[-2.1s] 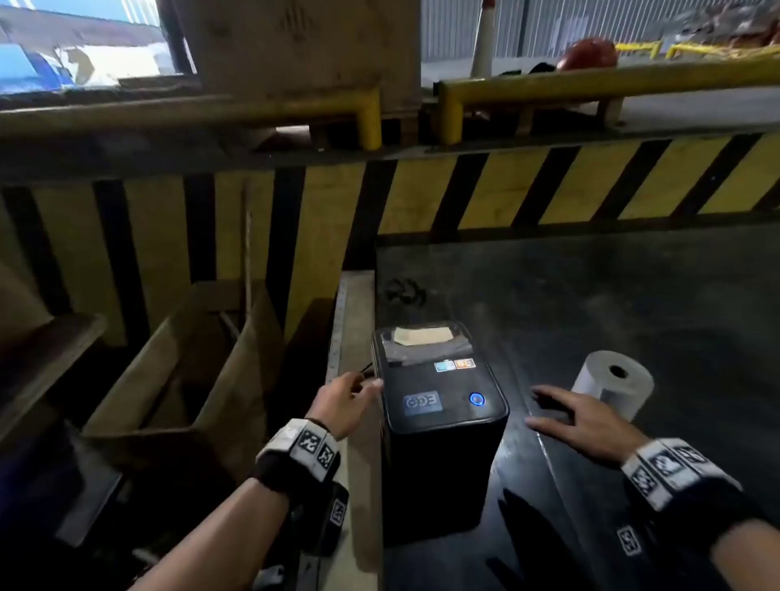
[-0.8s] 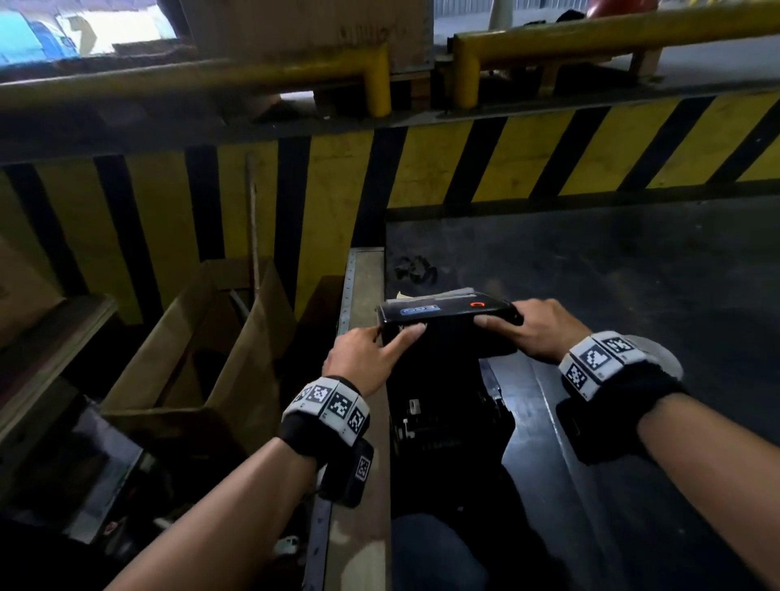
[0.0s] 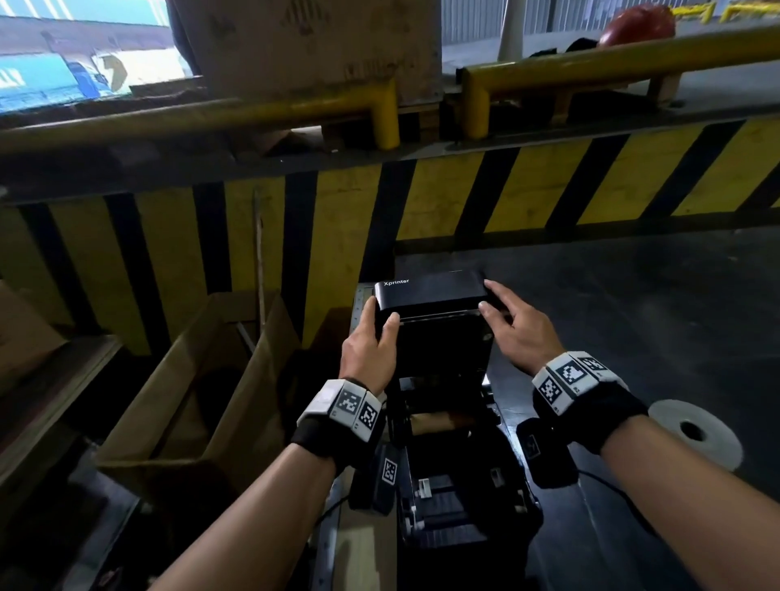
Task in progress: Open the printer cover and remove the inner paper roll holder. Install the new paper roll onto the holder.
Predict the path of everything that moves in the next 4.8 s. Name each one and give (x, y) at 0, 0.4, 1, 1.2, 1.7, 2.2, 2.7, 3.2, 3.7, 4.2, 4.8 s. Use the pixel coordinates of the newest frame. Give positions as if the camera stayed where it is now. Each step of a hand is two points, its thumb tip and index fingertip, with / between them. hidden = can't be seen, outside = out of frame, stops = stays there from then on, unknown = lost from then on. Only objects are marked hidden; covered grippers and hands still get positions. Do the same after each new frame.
white paper roll: (696, 436) (696, 436) (696, 436) (696, 436) (696, 436) (696, 436) (696, 436) (696, 436) (696, 436) (683, 447) (718, 440)
brown cardboard core: (440, 422) (440, 422) (446, 410) (468, 425) (668, 521) (738, 577) (726, 580) (688, 571) outside (731, 582) (731, 582)
black roll holder spindle: (469, 420) (469, 420) (479, 410) (504, 425) (690, 522) (751, 578) (752, 561) outside outside outside outside
black holder end plate: hidden (404, 422) (409, 406) (423, 412) (581, 513) (623, 588) hidden hidden hidden hidden hidden
left hand: (396, 313)/(374, 293) (413, 404)/(399, 388) (414, 408)/(407, 378) (423, 418)/(424, 377) (589, 510)/(590, 493) outside/(604, 583) outside/(664, 567) outside/(630, 568) outside (662, 488)/(644, 443) (717, 446)/(668, 416)
right hand: (482, 305)/(486, 281) (479, 422)/(480, 398) (494, 419)/(481, 395) (524, 430)/(509, 407) (732, 519)/(706, 503) outside/(774, 547) (756, 545)/(727, 525) outside outside/(768, 550) (687, 463)/(672, 414) (749, 408)/(747, 394)

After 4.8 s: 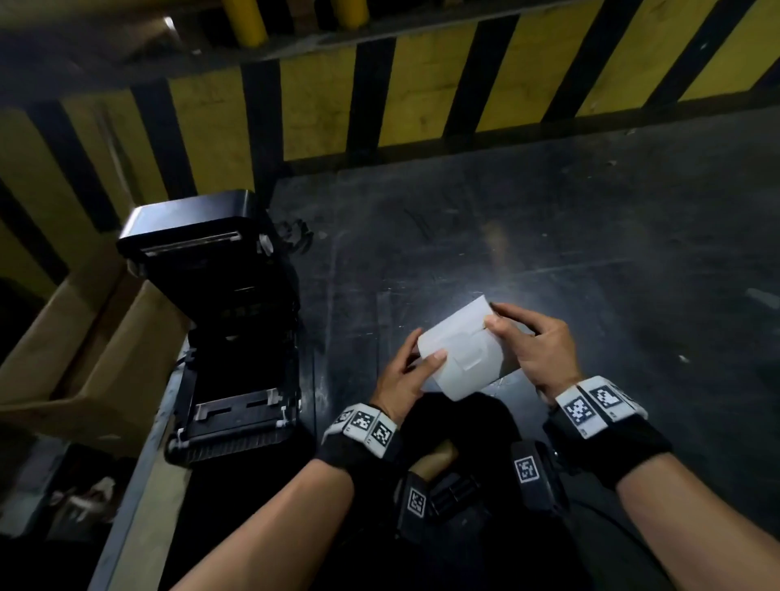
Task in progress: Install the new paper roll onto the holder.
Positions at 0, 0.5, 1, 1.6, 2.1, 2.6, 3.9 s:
white paper roll: (463, 349) (472, 344) (460, 367) (433, 379) (431, 384) (434, 391) (433, 359)
black roll holder spindle: (461, 490) (461, 490) (461, 490) (461, 490) (461, 490) (473, 492) (557, 367)
small white paper sealing tab: (473, 355) (485, 349) (479, 364) (505, 393) (513, 405) stops
left hand: (449, 354)/(434, 330) (462, 337)/(446, 307) (455, 357)/(438, 326) (434, 366)/(416, 338) (426, 378)/(411, 346) (445, 394)/(407, 351) (418, 364)/(406, 329)
right hand: (483, 317)/(487, 305) (521, 309)/(522, 289) (476, 350)/(480, 353) (511, 384)/(516, 388) (515, 394)/(527, 389) (493, 446)/(496, 429) (591, 343)/(587, 341)

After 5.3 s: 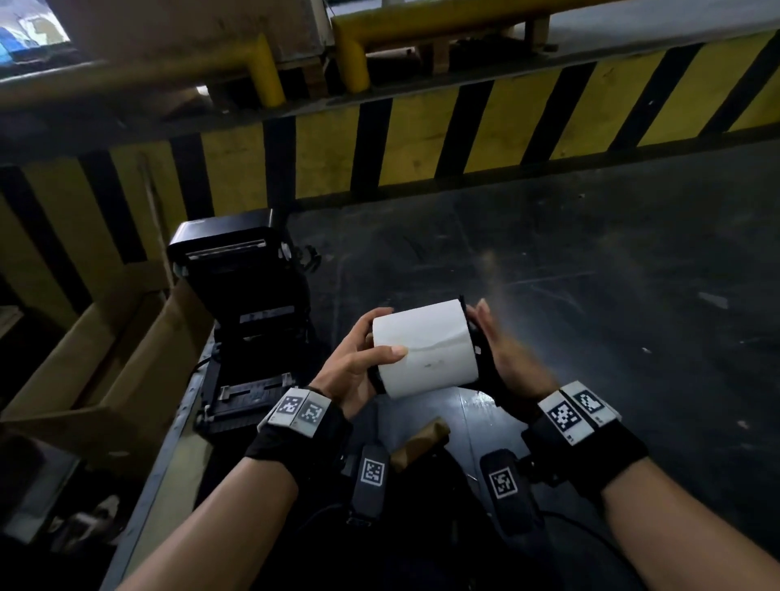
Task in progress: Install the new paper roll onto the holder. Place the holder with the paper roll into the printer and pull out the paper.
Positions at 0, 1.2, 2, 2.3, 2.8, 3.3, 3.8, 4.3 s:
white paper roll: (424, 347) (436, 400) (369, 362) (317, 354) (242, 349) (200, 305) (222, 314) (250, 335)
black roll holder spindle: (469, 342) (471, 385) (415, 354) (360, 348) (276, 327) (236, 293) (261, 304) (288, 327)
black holder end plate: hidden (366, 453) (322, 360) (273, 348) (213, 334) (155, 319) (181, 321) (217, 337)
left hand: (406, 355)/(401, 316) (357, 464)/(355, 453) (307, 341)/(326, 340) (255, 343)/(272, 330) (192, 312)/(226, 324) (171, 302)/(178, 291) (190, 317)/(200, 297) (222, 342)/(214, 313)
right hand: (466, 304)/(439, 309) (459, 367)/(448, 362) (400, 334)/(384, 337) (341, 326)/(329, 330) (263, 323)/(266, 308) (235, 277)/(235, 277) (256, 295)/(252, 295) (284, 332)/(285, 325)

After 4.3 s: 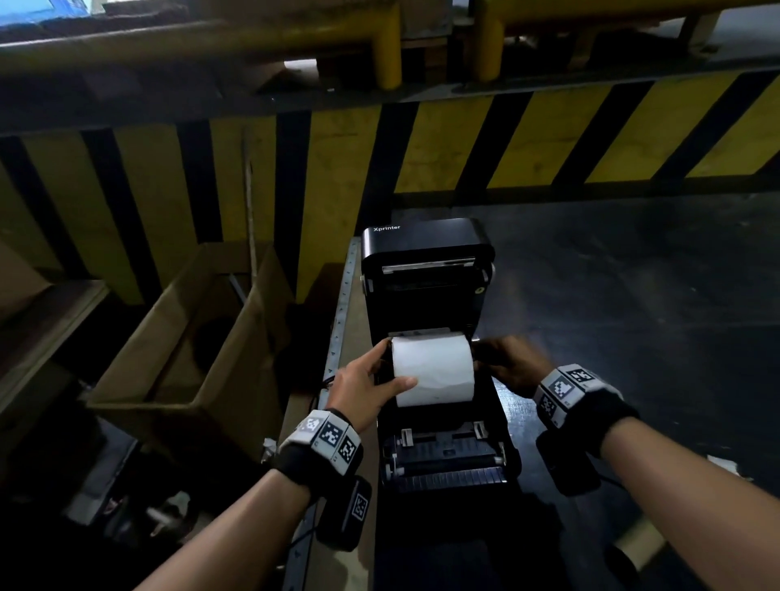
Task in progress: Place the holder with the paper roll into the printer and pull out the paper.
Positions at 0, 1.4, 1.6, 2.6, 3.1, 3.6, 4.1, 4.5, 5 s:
left hand: (415, 379)/(387, 336) (418, 395)/(405, 401) (415, 403)/(404, 406) (412, 416)/(403, 425) (415, 418)/(406, 424) (412, 419)/(402, 421) (416, 420)/(404, 420) (415, 422)/(400, 421) (423, 440)/(419, 436)
right hand: (470, 368)/(464, 358) (463, 389)/(474, 404) (466, 398)/(479, 408) (464, 409)/(473, 414) (465, 410)/(475, 416) (468, 408)/(471, 411) (471, 416)/(477, 414) (472, 421)/(477, 417) (473, 416)/(478, 407)

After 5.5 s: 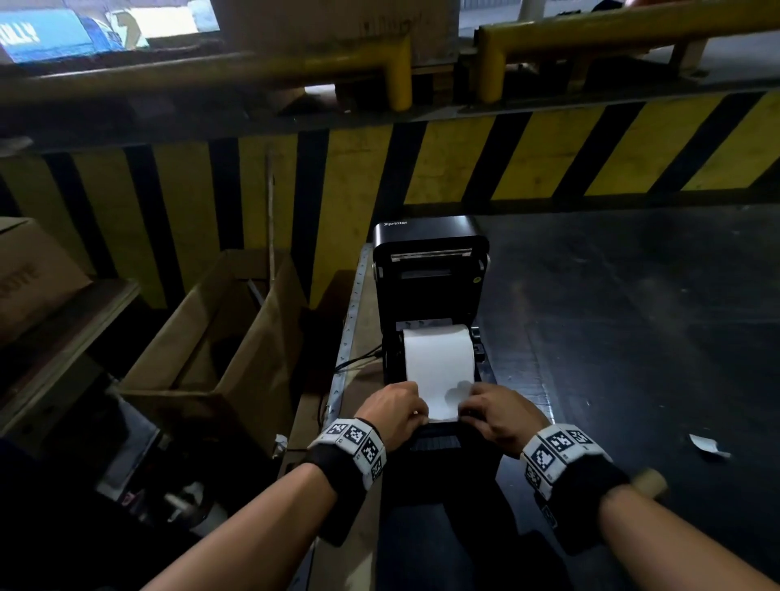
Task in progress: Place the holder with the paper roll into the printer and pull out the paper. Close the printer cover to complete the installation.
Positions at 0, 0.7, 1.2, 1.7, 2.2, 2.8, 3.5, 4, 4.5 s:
black printer cover: (430, 267) (430, 267) (430, 267) (431, 267) (431, 273) (446, 334) (445, 361) stops
white paper roll: (439, 361) (440, 359) (441, 363) (441, 379) (441, 379) (441, 379) hidden hidden hidden
left hand: (427, 415)/(422, 419) (435, 469)/(431, 465) (443, 497)/(437, 472) (385, 227)/(360, 220) (399, 229)/(377, 237) (411, 384)/(402, 335) (436, 417)/(401, 359) stops
right hand: (457, 415)/(458, 417) (485, 478)/(486, 474) (494, 499)/(493, 483) (482, 232)/(487, 235) (466, 231)/(475, 229) (495, 377)/(495, 334) (476, 412)/(485, 369) (486, 412)/(487, 380) (485, 410)/(488, 374)

